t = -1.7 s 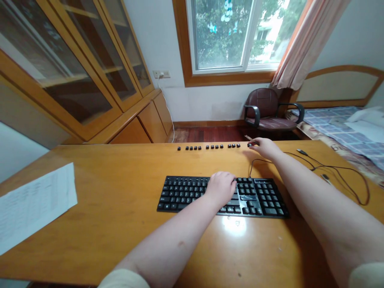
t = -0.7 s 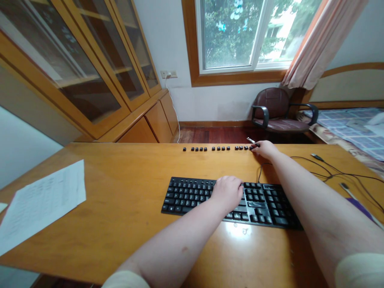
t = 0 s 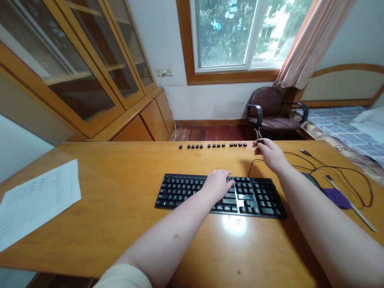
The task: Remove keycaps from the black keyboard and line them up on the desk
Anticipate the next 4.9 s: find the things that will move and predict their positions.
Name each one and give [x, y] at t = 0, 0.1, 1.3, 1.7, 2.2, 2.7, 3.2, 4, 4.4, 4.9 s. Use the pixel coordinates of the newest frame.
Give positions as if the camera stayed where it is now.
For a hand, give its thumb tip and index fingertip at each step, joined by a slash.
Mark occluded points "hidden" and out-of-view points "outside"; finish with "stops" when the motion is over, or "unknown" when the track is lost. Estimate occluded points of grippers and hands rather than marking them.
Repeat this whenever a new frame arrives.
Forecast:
wire keycap puller with black grip: [260, 141] [254, 149] [239, 172] [240, 170] [239, 171] [245, 167] [246, 168] [247, 167] [248, 169] [245, 173]
black keycap: hidden hidden hidden hidden hidden [234, 175] [230, 173] [231, 171] [230, 167] [236, 172]
left hand: [234, 182]/[231, 175] [231, 182]/[229, 175] [235, 181]/[233, 179] [234, 182]/[234, 178] [235, 180]/[235, 179] [235, 179]/[235, 174] [234, 176]/[234, 173] [230, 170]/[232, 170] [228, 167]/[228, 167] [233, 174]/[233, 167]
right hand: [257, 144]/[252, 143] [253, 151]/[248, 149] [236, 176]/[234, 178] [237, 173]/[236, 176] [236, 174]/[236, 176] [240, 170]/[238, 170] [240, 171]/[235, 173] [240, 170]/[234, 171] [243, 171]/[238, 170] [235, 175]/[233, 170]

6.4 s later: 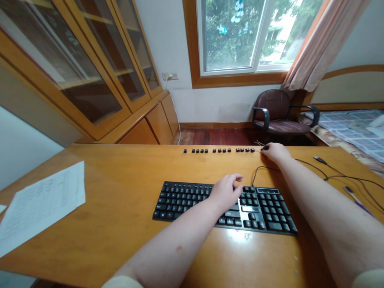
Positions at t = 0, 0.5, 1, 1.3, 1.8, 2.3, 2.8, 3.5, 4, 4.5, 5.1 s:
wire keycap puller with black grip: [264, 146] [274, 141] [257, 174] [252, 178] [252, 180] [253, 176] [261, 176] [267, 173] [267, 173] [265, 176] [266, 178]
black keycap: hidden hidden hidden hidden hidden hidden [247, 181] [250, 181] [252, 183] [255, 184] [253, 180]
left hand: [241, 186]/[243, 179] [241, 187]/[243, 180] [246, 193]/[245, 185] [246, 194]/[245, 187] [249, 193]/[245, 188] [250, 191]/[247, 186] [251, 185]/[251, 177] [253, 186]/[252, 173] [255, 188]/[255, 176] [256, 188]/[255, 183] [254, 184]/[255, 178]
right hand: [260, 151]/[263, 150] [267, 144]/[268, 145] [252, 180]/[251, 179] [249, 181]/[248, 182] [249, 184]/[248, 184] [250, 180]/[249, 182] [256, 180]/[253, 179] [260, 176]/[259, 176] [259, 177]/[259, 177] [259, 181]/[258, 180] [259, 182]/[255, 179]

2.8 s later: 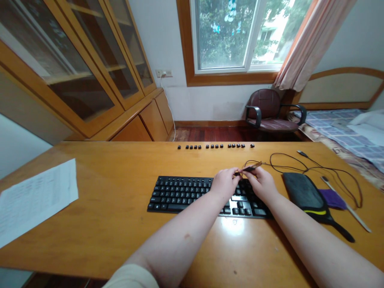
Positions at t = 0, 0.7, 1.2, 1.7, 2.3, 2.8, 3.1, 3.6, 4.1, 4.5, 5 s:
wire keycap puller with black grip: [249, 169] [254, 165] [254, 166] [253, 168] [253, 170] [255, 166] [256, 165] [256, 166] [259, 170] [255, 173] [270, 143]
black keycap: [237, 174] [239, 174] [241, 175] [243, 176] [242, 172] [242, 173] [241, 172] [239, 173] [239, 169] [244, 172] [265, 147]
left hand: [240, 177]/[241, 170] [242, 178]/[241, 166] [243, 180]/[244, 169] [244, 180]/[243, 175] [243, 176]/[244, 171] [242, 174]/[245, 169] [239, 171]/[245, 169] [240, 170]/[245, 169] [240, 172]/[239, 163] [242, 174]/[241, 163] [237, 169]/[240, 167]
right hand: [245, 172]/[242, 171] [248, 168]/[248, 168] [247, 170]/[247, 170] [247, 173]/[247, 172] [247, 173]/[244, 172] [249, 169]/[247, 169] [250, 167]/[249, 168] [251, 169]/[250, 170] [250, 172]/[250, 171] [244, 174]/[243, 170] [264, 148]/[266, 145]

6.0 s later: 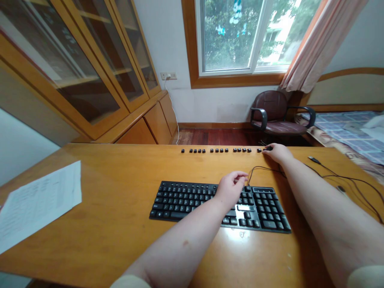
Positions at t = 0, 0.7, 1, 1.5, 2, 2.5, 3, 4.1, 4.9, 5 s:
wire keycap puller with black grip: [268, 147] [262, 171] [255, 177] [255, 176] [253, 179] [255, 187] [256, 178] [266, 180] [263, 193] [261, 192]
left hand: [244, 178]/[248, 176] [249, 189]/[250, 182] [250, 192]/[248, 187] [250, 192]/[248, 187] [250, 192]/[249, 188] [250, 191]/[250, 188] [249, 190]/[249, 186] [250, 183]/[250, 178] [245, 181]/[247, 178] [244, 181]/[247, 178]
right hand: [262, 152]/[266, 149] [258, 174]/[256, 170] [251, 181]/[250, 179] [251, 181]/[250, 180] [250, 182]/[249, 182] [251, 191]/[246, 189] [251, 182]/[250, 183] [256, 181]/[252, 180] [254, 193]/[248, 189] [253, 192]/[247, 189]

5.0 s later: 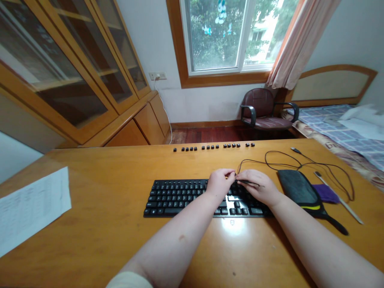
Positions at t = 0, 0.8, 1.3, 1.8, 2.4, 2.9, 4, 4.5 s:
black keyboard: [208, 198] [208, 198] [208, 198] [208, 198] [208, 198] [208, 198] [215, 197] [233, 191]
wire keycap puller with black grip: [248, 182] [253, 178] [270, 140] [261, 140] [261, 141] [264, 140] [282, 191] [291, 184]
black keycap: [235, 176] [239, 174] [264, 144] [257, 146] stops
left hand: [233, 174]/[236, 171] [239, 177]/[238, 165] [236, 174]/[238, 169] [236, 174]/[239, 170] [235, 174]/[239, 170] [234, 173]/[239, 171] [161, 185]/[161, 179] [177, 181]/[178, 175]
right hand: [241, 183]/[236, 181] [241, 178]/[237, 173] [263, 145]/[265, 143] [257, 147]/[258, 144] [257, 145]/[259, 145] [258, 146]/[262, 143] [272, 190]/[271, 194] [283, 183]/[284, 186]

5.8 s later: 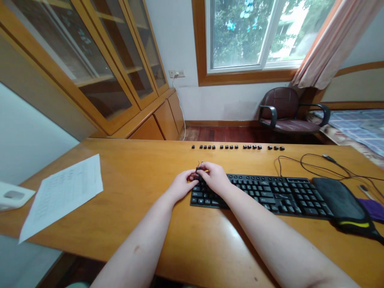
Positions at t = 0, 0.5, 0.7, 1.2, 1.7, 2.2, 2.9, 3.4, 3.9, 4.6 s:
wire keycap puller with black grip: [200, 169] [194, 174] [195, 175] [198, 172] [198, 173] [199, 171] [204, 167] [204, 168] [205, 171] [213, 163]
black keycap: hidden hidden hidden hidden hidden hidden [196, 172] [196, 171] [187, 164] [193, 153]
left hand: [197, 182]/[200, 172] [196, 181]/[199, 178] [196, 182]/[200, 178] [198, 182]/[201, 176] [198, 182]/[202, 176] [198, 182]/[201, 175] [196, 174]/[197, 170] [195, 170]/[197, 169] [190, 165]/[187, 162] [192, 154]/[193, 150]
right hand: [199, 171]/[196, 170] [194, 178]/[194, 177] [194, 178]/[196, 178] [197, 175]/[198, 178] [196, 176]/[197, 178] [197, 175]/[199, 177] [200, 171]/[198, 172] [200, 171]/[197, 172] [201, 172]/[197, 171] [208, 163]/[206, 164]

